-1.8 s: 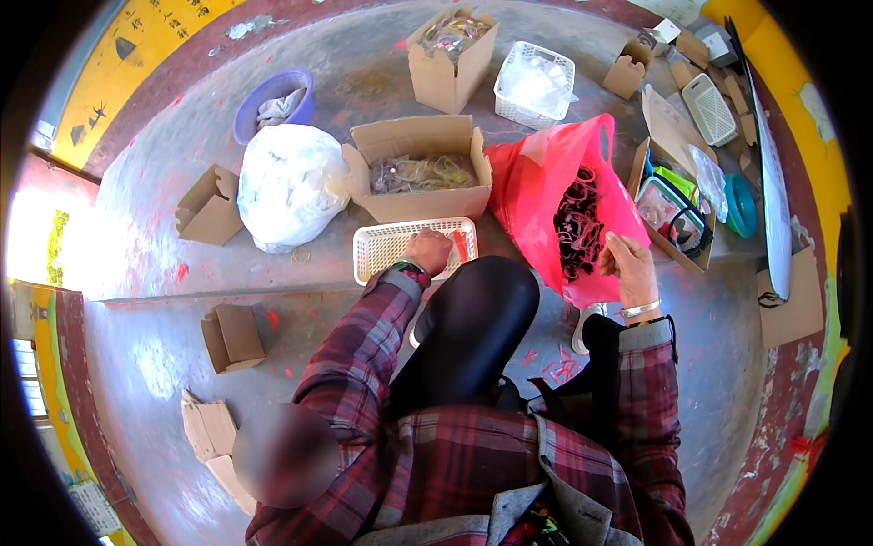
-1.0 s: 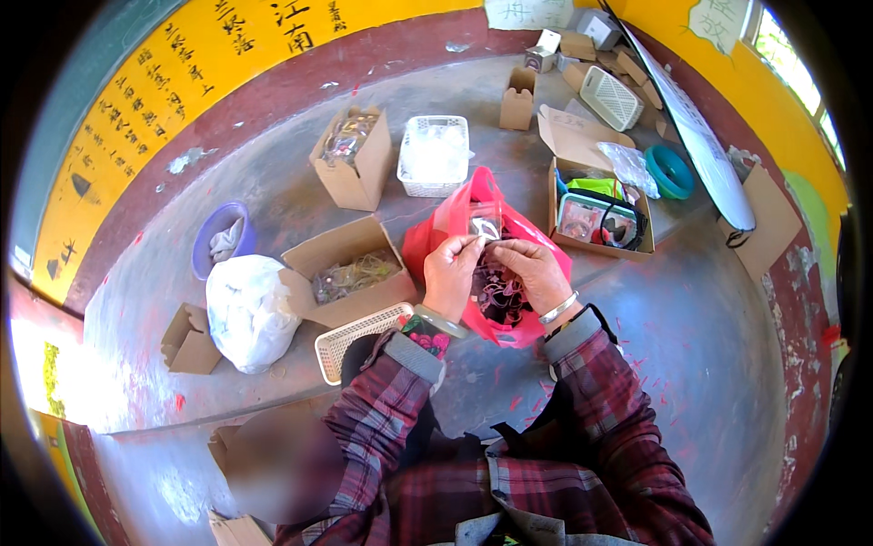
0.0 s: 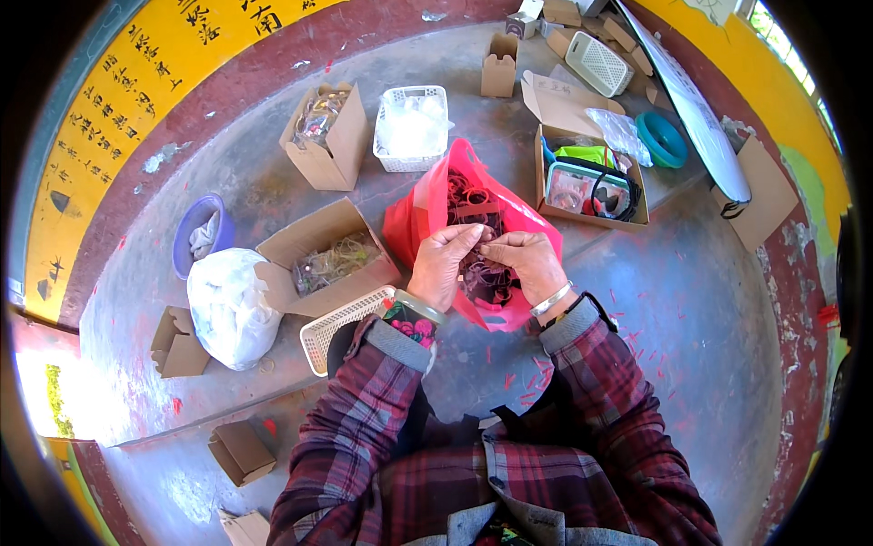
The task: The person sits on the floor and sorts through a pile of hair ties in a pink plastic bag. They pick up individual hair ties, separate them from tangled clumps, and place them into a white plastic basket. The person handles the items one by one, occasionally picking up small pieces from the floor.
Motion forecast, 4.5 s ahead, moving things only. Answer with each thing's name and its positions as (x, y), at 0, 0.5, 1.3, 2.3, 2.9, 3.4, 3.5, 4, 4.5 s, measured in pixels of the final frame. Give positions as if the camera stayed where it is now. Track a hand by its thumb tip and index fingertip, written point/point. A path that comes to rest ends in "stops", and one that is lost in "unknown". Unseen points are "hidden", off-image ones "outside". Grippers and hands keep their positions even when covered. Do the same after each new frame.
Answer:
left hand: (474, 229)/(485, 230) (469, 230)/(480, 236) (468, 228)/(475, 229) (472, 236)/(476, 236) (474, 236)/(475, 241) (476, 238)/(472, 244) (476, 237)/(471, 243) (477, 241)/(484, 241) (483, 243)/(488, 239)

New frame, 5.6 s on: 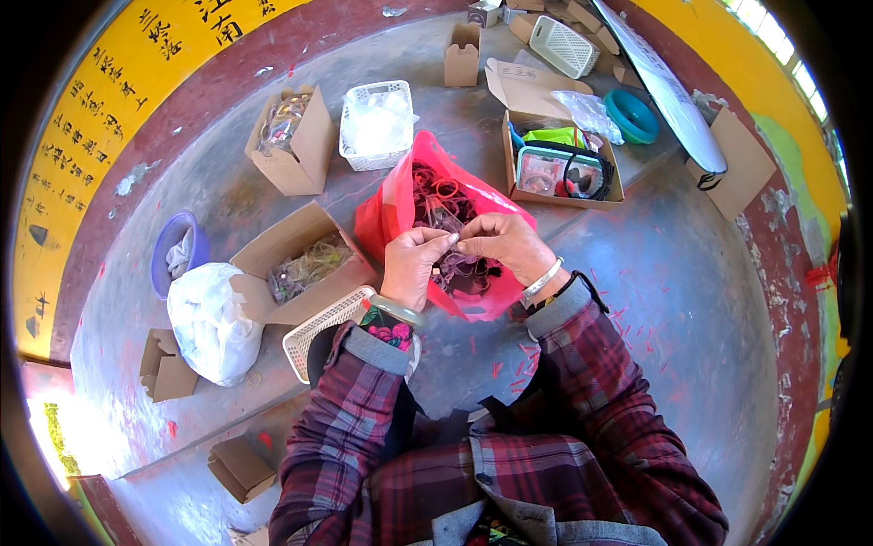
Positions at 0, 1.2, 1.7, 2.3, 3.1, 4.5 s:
small clear plastic pouch: (450, 243) (453, 261) (460, 268) (464, 269) (474, 271) (469, 274)
left hand: (448, 236)/(450, 236) (450, 243)/(448, 243) (462, 251)/(465, 255) (459, 255)/(457, 251) (481, 284)/(488, 271) (462, 274)/(465, 262)
right hand: (464, 243)/(462, 237) (467, 253)/(463, 244) (475, 247)/(477, 237) (473, 246)/(474, 244) (482, 271)/(482, 267) (484, 270)/(475, 269)

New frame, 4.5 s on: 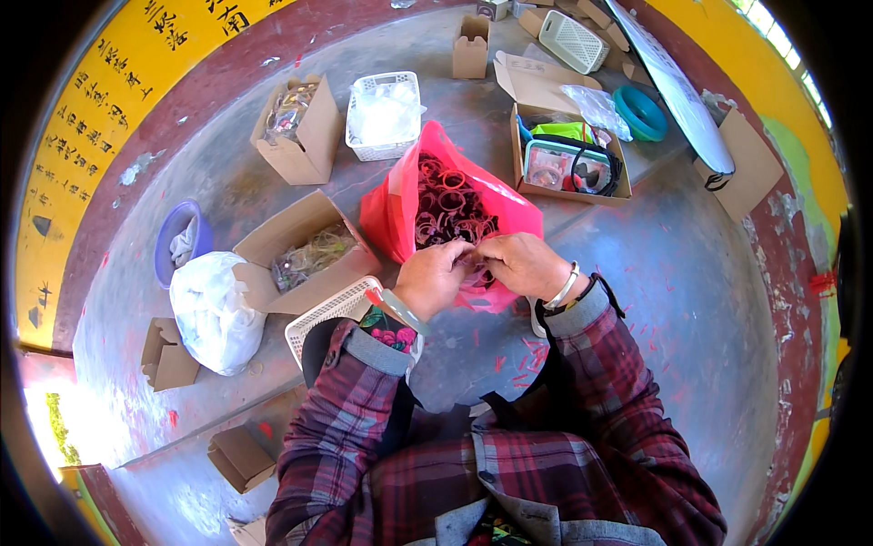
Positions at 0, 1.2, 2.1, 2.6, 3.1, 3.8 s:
small clear plastic pouch: (473, 266) hidden (421, 229) (426, 227) stops
left hand: (466, 266)/(469, 253) (421, 230)/(426, 219) (393, 217)/(402, 208) (405, 215)/(415, 208) (408, 216)/(416, 208) (417, 220)/(428, 213)
right hand: (488, 262)/(480, 261) (438, 269)/(423, 230) (510, 233)/(500, 233) (496, 238)/(496, 235) (498, 232)/(500, 226) (505, 213)/(497, 206)

